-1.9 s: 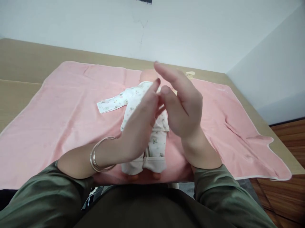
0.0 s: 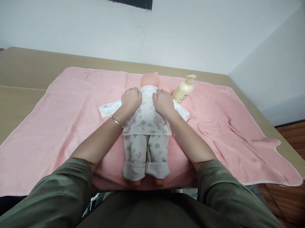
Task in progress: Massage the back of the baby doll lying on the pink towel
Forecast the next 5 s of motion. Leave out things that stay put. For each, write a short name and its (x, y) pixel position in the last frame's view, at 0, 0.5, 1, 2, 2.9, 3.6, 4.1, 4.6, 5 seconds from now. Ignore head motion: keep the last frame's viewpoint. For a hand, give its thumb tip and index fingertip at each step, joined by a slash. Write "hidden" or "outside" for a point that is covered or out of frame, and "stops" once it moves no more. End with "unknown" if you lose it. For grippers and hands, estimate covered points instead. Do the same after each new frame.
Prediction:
left hand: (137, 91)/(139, 94) (140, 91)/(144, 92) (143, 91)/(145, 92) (145, 91)/(146, 88) unknown
right hand: (154, 93)/(155, 91) (146, 98)/(146, 89) (145, 106)/(145, 94) (150, 93)/(152, 87) (147, 102)/(148, 92) (146, 100)/(148, 90) (149, 93)/(155, 87) (151, 91)/(154, 90) (145, 100)/(149, 91)

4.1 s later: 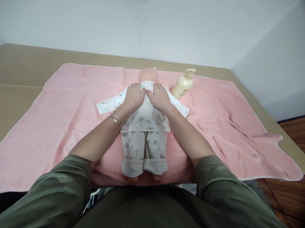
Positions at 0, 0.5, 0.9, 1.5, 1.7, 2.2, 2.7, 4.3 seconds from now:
left hand: (143, 87)/(144, 89) (144, 96)/(144, 93) (141, 86)/(143, 89) (141, 87)/(144, 88) (139, 84)/(144, 86) (140, 85)/(142, 83) (140, 86)/(144, 84) (182, 46)/(180, 56)
right hand: (148, 89)/(154, 83) (150, 87)/(153, 86) (143, 97)/(148, 87) (146, 95)/(149, 86) (141, 100)/(140, 88) (147, 88)/(150, 79) (145, 92)/(145, 81) (178, 63)/(184, 55)

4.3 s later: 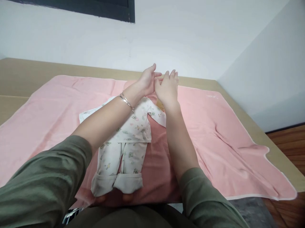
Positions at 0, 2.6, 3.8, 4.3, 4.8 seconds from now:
left hand: (158, 62)/(160, 69) (62, 65)/(118, 89) (7, 67)/(85, 55) (45, 89)/(122, 89) (3, 73)/(51, 41)
right hand: (156, 76)/(163, 69) (51, 139)/(78, 84) (15, 157)/(54, 87) (55, 131)/(58, 86) (56, 141)/(45, 112)

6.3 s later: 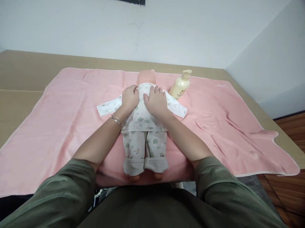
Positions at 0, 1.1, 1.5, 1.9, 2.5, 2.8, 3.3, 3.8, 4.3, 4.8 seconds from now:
left hand: (135, 89)/(139, 87) (144, 95)/(144, 94) (142, 88)/(141, 89) (143, 92)/(143, 90) (147, 94)/(148, 87) (143, 91)/(145, 87) (142, 90)/(142, 87) stops
right hand: (144, 95)/(151, 86) (147, 90)/(147, 84) (144, 98)/(147, 89) (147, 94)/(152, 86) (149, 89)/(150, 84) (148, 92)/(151, 85) (147, 94)/(147, 84) (145, 94)/(146, 83) (145, 94)/(146, 84) (148, 91)/(149, 83)

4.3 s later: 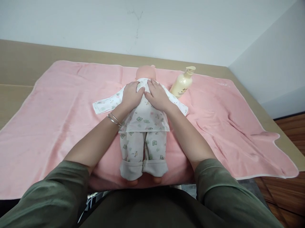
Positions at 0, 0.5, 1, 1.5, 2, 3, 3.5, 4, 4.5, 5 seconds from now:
left hand: (142, 87)/(141, 83) (142, 89)/(141, 83) (139, 84)/(142, 88) (145, 96)/(148, 89) (138, 86)/(140, 82) (140, 87)/(141, 82) (140, 89)/(142, 88) (140, 89)/(135, 88) (138, 87)/(139, 90) (144, 99)/(143, 94)
right hand: (144, 91)/(146, 80) (147, 88)/(149, 80) (142, 97)/(145, 86) (147, 88)/(151, 82) (140, 97)/(142, 85) (147, 88)/(149, 81) (149, 86)/(154, 84) (145, 89)/(152, 84) (142, 98)/(149, 88) (147, 87)/(153, 82)

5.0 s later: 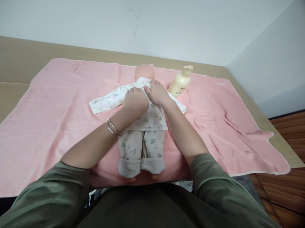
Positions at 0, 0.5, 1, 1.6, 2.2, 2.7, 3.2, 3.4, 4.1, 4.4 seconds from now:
left hand: (143, 98)/(142, 93) (138, 85)/(141, 84) (139, 85)/(139, 82) (135, 84)/(140, 84) (134, 86)/(139, 85) (141, 97)/(142, 93) (136, 83)/(139, 85) (138, 84)/(140, 85) (138, 85)/(142, 85) (139, 85)/(142, 86)
right hand: (145, 86)/(151, 81) (142, 91)/(147, 84) (143, 86)/(148, 82) (139, 99)/(141, 86) (142, 88)/(147, 82) (150, 82)/(151, 84) (138, 98)/(139, 86) (143, 89)/(144, 81) (141, 87)/(139, 82) (144, 86)/(141, 78)

